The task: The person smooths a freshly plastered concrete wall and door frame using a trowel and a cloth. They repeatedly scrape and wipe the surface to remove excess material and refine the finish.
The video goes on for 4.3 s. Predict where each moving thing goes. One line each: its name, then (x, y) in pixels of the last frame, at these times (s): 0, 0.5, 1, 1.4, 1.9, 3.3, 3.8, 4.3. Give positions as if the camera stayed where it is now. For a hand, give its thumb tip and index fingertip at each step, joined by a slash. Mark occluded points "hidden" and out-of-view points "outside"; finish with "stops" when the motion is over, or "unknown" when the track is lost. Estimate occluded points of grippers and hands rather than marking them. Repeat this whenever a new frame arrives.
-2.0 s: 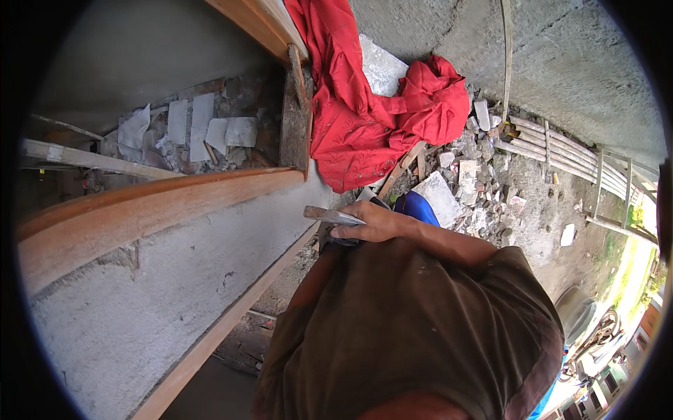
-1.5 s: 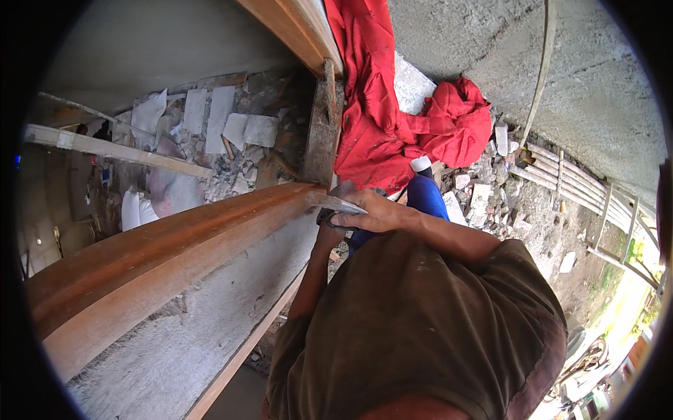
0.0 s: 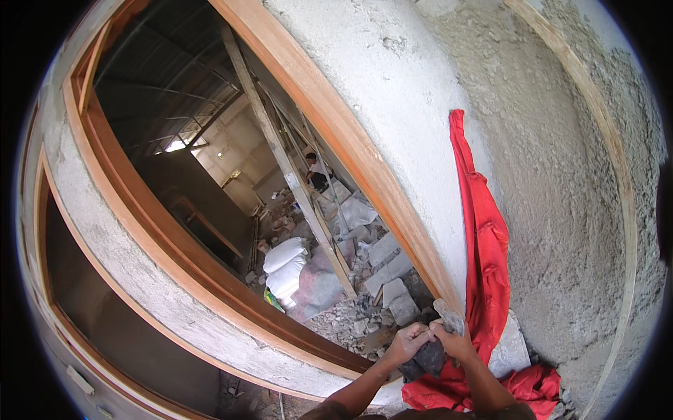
metal hatchet with gray handle: (450, 319) (464, 286) (438, 267) (430, 168) (351, 44) (381, 87) (393, 94) (414, 106)
dark gray rag: (426, 357) (414, 335) (409, 307) (364, 246) (316, 169) (333, 175) (337, 172) (349, 206)
left hand: (431, 334)/(433, 335) (412, 306)/(416, 304) (411, 277)/(408, 275) (359, 180)/(359, 173) (313, 78)/(310, 68) (331, 71)/(322, 69) (331, 69)/(324, 64) (321, 122)/(292, 108)
right hand: (433, 325)/(431, 328) (443, 292)/(441, 293) (419, 270)/(419, 269) (408, 172)/(410, 173) (342, 59)/(353, 62) (354, 53)/(372, 72) (370, 50)/(369, 82) (407, 81)/(403, 89)

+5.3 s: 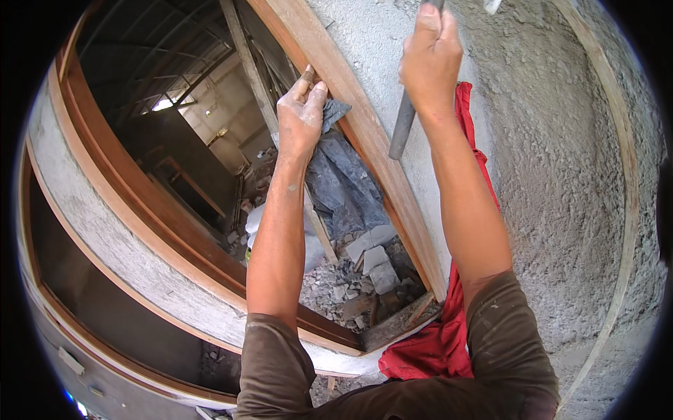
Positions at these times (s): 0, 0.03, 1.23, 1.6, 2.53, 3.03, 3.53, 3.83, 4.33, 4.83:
metal hatchet with gray handle: (423, 47) (411, 52) (381, 33) (390, 47) (444, 172) (424, 140) (424, 142) (441, 154) (454, 174) (454, 173)
dark gray rag: (343, 181) (345, 181) (346, 174) (352, 180) (408, 253) (382, 224) (387, 226) (387, 227) (387, 226) (385, 221)
small metal nail: hidden hidden hidden hidden (413, 173) (407, 154) stops
left hand: (322, 85)/(311, 71) (323, 84)/(312, 70) (326, 77)/(313, 63) (329, 88)/(320, 80) (403, 181)/(397, 181) (398, 158)/(392, 149) (399, 154)/(395, 152) (400, 153)/(395, 151) (400, 153)/(395, 149) (375, 150)/(347, 126)
right hand: (388, 15)/(391, 23) (381, 22)/(387, 29) (365, 38)/(384, 27) (369, 55)/(390, 49) (424, 174)/(425, 175) (416, 147)/(423, 148) (411, 145)/(418, 146) (430, 149)/(433, 153) (445, 166)/(434, 172) (452, 165)/(444, 169)

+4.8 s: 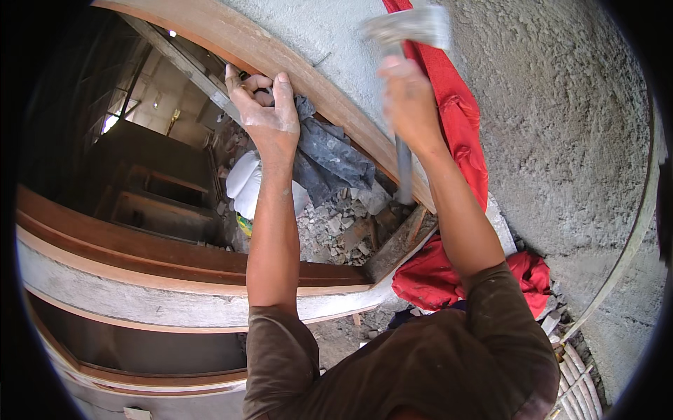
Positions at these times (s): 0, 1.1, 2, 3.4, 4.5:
metal hatchet with gray handle: (397, 73) (374, 85) (366, 86) (309, 31) (371, 53)
right hand: (391, 64)/(385, 72) (372, 79)/(374, 88) (370, 79)/(372, 95) (293, 26)/(310, 22) (335, 57)/(357, 58)

